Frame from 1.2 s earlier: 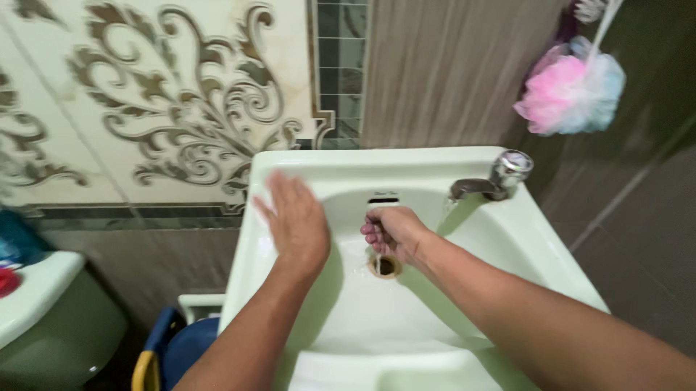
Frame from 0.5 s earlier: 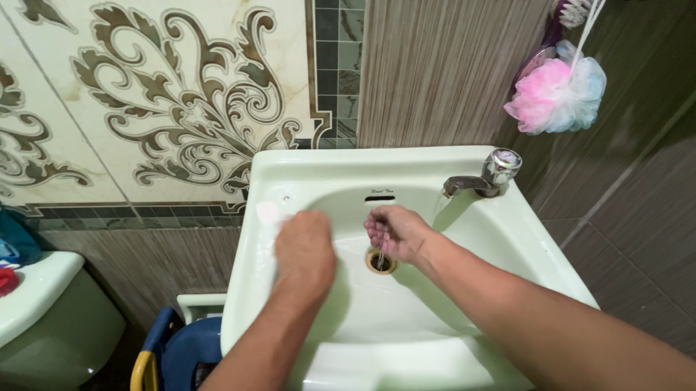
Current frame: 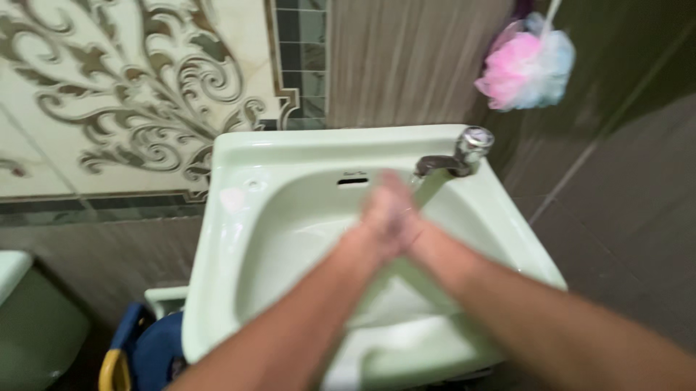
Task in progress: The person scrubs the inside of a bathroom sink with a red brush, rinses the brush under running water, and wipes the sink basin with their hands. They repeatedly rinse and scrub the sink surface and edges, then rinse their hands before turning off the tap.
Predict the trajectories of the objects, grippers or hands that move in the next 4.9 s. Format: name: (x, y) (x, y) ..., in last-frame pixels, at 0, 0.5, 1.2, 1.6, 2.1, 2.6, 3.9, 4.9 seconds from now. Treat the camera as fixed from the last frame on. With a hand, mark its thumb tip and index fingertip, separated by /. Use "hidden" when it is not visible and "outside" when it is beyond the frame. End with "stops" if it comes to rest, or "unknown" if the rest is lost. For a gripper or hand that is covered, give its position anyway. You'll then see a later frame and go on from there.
left hand: (381, 175)/(391, 186) (395, 188)/(420, 191) (356, 265)/(345, 233) (388, 259)/(357, 225) (380, 244)/(380, 229) (421, 195)/(437, 193) (391, 197)/(415, 166) (354, 213)/(363, 167)
right hand: (386, 174)/(364, 183) (395, 181)/(393, 196) (364, 280)/(364, 256) (360, 208)/(360, 219) (384, 211)/(379, 222) (387, 188)/(383, 197) (415, 184)/(409, 181) (392, 189)/(394, 184)

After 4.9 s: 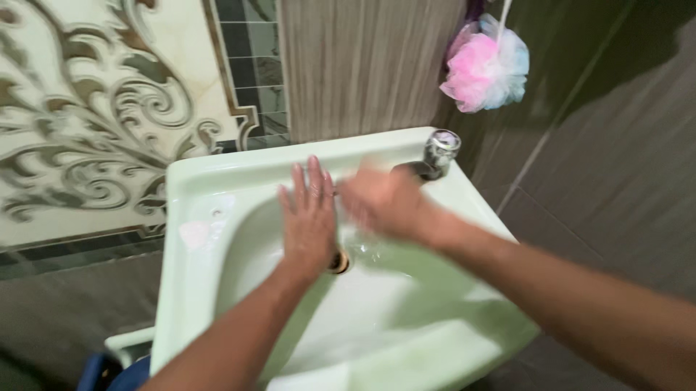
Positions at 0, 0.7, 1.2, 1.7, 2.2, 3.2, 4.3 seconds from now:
chrome tap knob: (443, 147) (443, 147) (443, 147) (443, 147) (443, 147) (440, 144) (463, 192)
left hand: (325, 226)/(329, 177) (234, 279)/(239, 278) outside (371, 245)/(375, 248) (378, 186)/(383, 186) (375, 197)/(372, 218) (508, 357)/(487, 243)
right hand: (361, 200)/(362, 194) (188, 246)/(184, 258) outside/(307, 336) (370, 195)/(379, 202) (382, 194)/(392, 193) (424, 145)/(444, 172) unknown

